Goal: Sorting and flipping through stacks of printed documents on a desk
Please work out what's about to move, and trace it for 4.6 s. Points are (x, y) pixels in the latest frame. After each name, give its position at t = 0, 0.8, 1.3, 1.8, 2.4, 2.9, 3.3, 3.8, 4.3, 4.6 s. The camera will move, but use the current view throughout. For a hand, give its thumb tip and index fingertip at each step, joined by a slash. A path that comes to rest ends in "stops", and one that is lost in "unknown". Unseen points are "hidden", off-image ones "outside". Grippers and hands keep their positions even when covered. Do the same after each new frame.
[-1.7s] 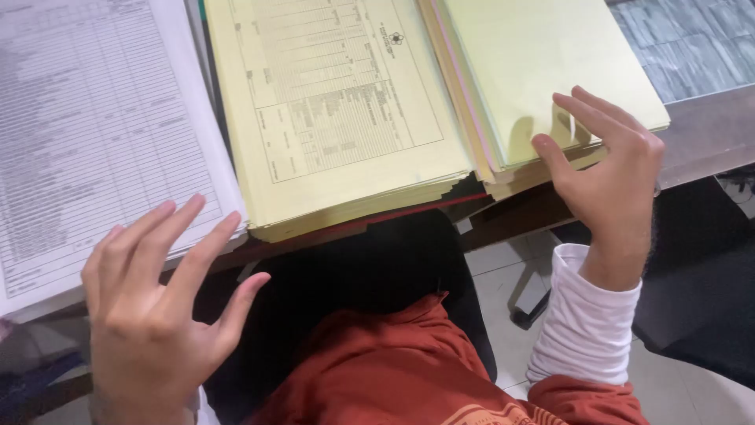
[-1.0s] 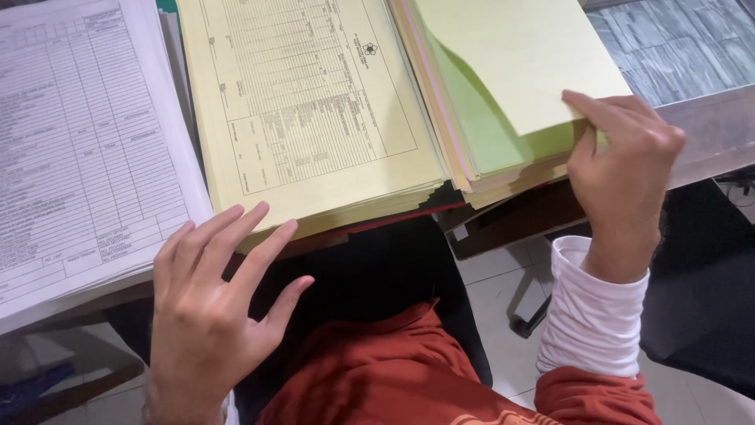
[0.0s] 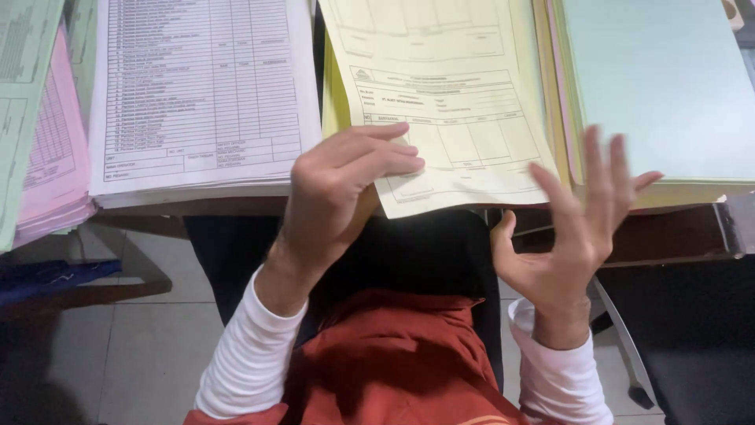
yellow form with box tables: (431, 71) (433, 51) (403, 52) stops
green docket form with small boxes: (655, 77) (655, 77) (655, 77) (689, 67) (679, 60) (668, 65) (717, 76) (460, 81) (44, 231) outside
white material request form: hidden hidden hidden hidden hidden hidden (589, 131) (581, 214) stops
left hand: (411, 163)/(416, 164) (394, 188)/(371, 140) (383, 179)/(370, 143) (379, 191)/(369, 153) (384, 189)/(372, 153) (381, 190)/(369, 156) (430, 197)/(392, 116) (364, 212)/(352, 121) outside outside
right hand: (508, 208)/(523, 174) (497, 176)/(474, 144) (612, 141)/(641, 106) (730, 169)/(715, 101) (704, 160)/(683, 153) (667, 150)/(672, 141) outside (528, 179)/(524, 109) (345, 269)/(381, 218) (131, 307)/(65, 282)

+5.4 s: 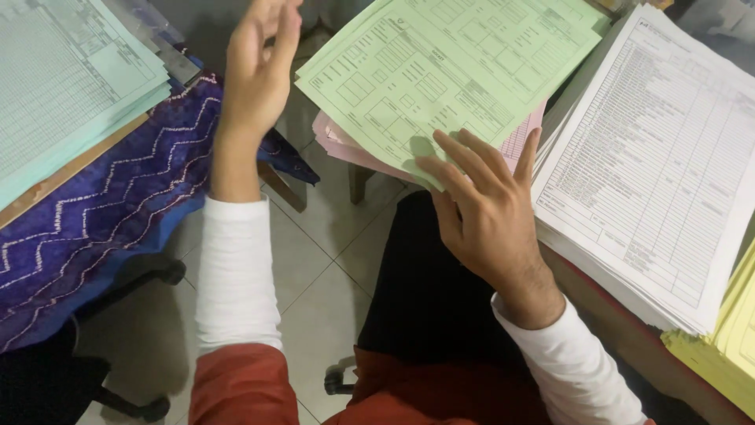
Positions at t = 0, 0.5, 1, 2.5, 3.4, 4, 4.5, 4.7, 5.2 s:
green docket form with small boxes: (454, 65) (450, 62) (446, 65) (437, 49) stops
white material request form: outside outside outside outside outside outside (677, 181) (674, 166) (666, 145)
left hand: (293, 14)/outside (310, 82)/(316, 47) (312, 83)/(317, 67) (591, 326)/(602, 316) outside (715, 338)/outside (567, 224)/(632, 235) (556, 220)/(621, 223) (552, 233)/(579, 168)
right hand: (433, 185)/(422, 163) (452, 171)/(427, 143) (416, 190)/(447, 141) outside outside outside (684, 350)/(740, 327) (655, 334)/(713, 297) (645, 308)/(696, 272)

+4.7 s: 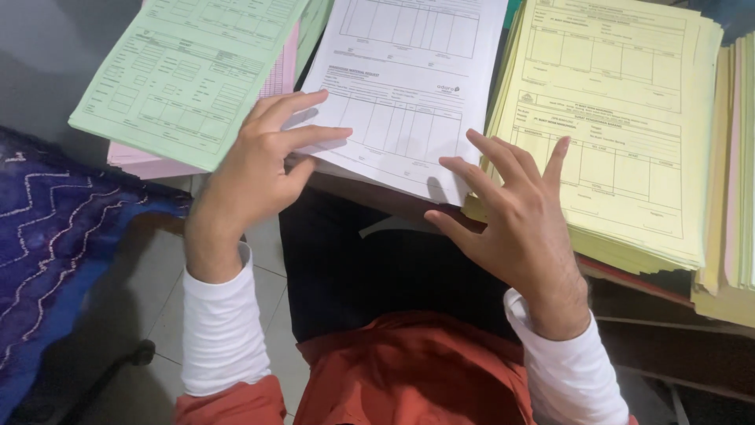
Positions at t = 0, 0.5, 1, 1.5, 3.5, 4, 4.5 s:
white material request form: (401, 71) (406, 55) (400, 58) (401, 62) (417, 56) stops
left hand: (302, 156)/(350, 135) (326, 168)/(330, 105) (323, 167)/(322, 114) (403, 198)/(398, 146) (400, 168)/(396, 120) (372, 162)/(373, 124) unknown
right hand: (427, 216)/(444, 164) (424, 198)/(441, 150) (424, 198)/(436, 164) (417, 201)/(437, 179) outside outside outside

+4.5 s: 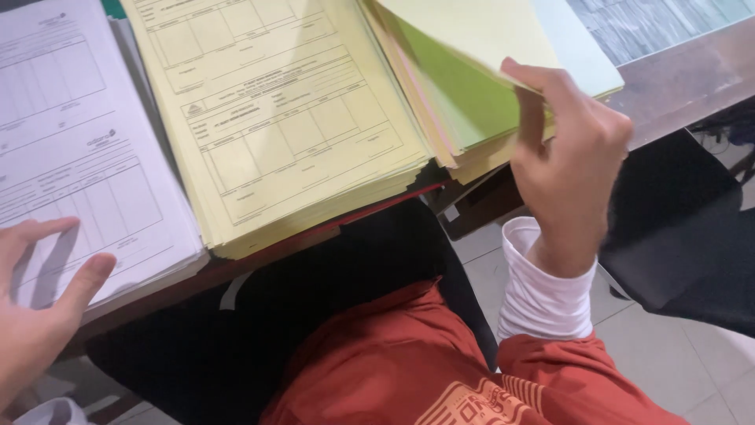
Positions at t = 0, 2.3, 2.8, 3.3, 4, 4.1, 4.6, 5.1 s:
yellow form with lined tables: (478, 29) (268, 66) (265, 66) (281, 72) (285, 74) (286, 64) stops
green form with dense print: (472, 100) (472, 100) (472, 100) (472, 100) (472, 100) (472, 100) outside (485, 2)
right hand: (526, 86)/(508, 69) (285, 220)/(304, 191) (284, 217)/(296, 187) (286, 213)/(307, 188) (333, 193)/(337, 180) (408, 122)/(419, 98) (467, 91)/(475, 57) (558, 98)/(518, 49)

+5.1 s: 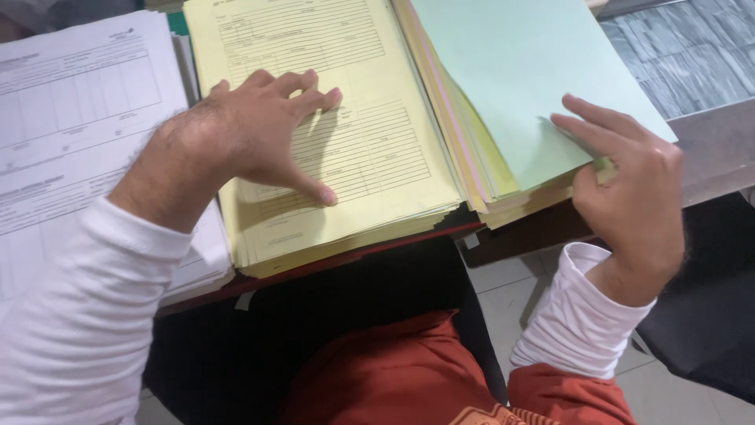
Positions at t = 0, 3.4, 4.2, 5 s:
green form with dense print: (531, 65) outside outside outside
left hand: (333, 207)/(338, 92) outside outside outside
right hand: (597, 161)/(559, 109) outside outside unknown

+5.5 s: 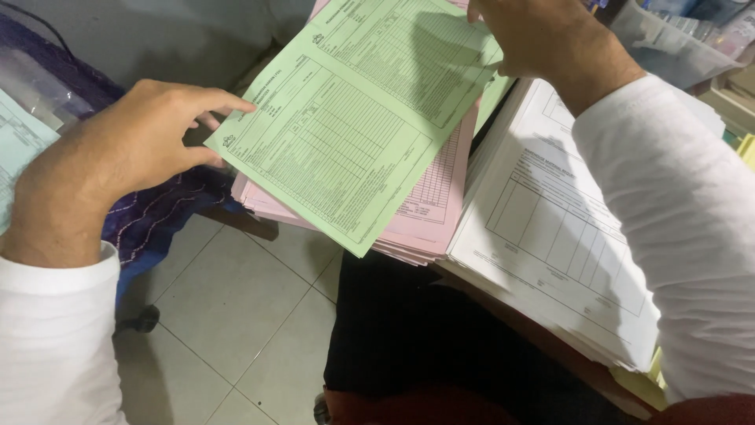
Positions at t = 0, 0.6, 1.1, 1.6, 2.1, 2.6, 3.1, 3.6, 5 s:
white form with wide lined table: hidden hidden outside outside outside outside outside (705, 292) (657, 318)
left hand: (217, 165)/(252, 108) (202, 159)/(225, 69) outside (533, 345)/(540, 332) (518, 357)/(501, 324) (427, 327)/(423, 299) outside/(631, 412) (622, 408)/(595, 377) (618, 419)/(590, 344)
right hand: (507, 63)/(483, 20) (522, 163)/(497, 94) outside outside outside outside outside outside outside

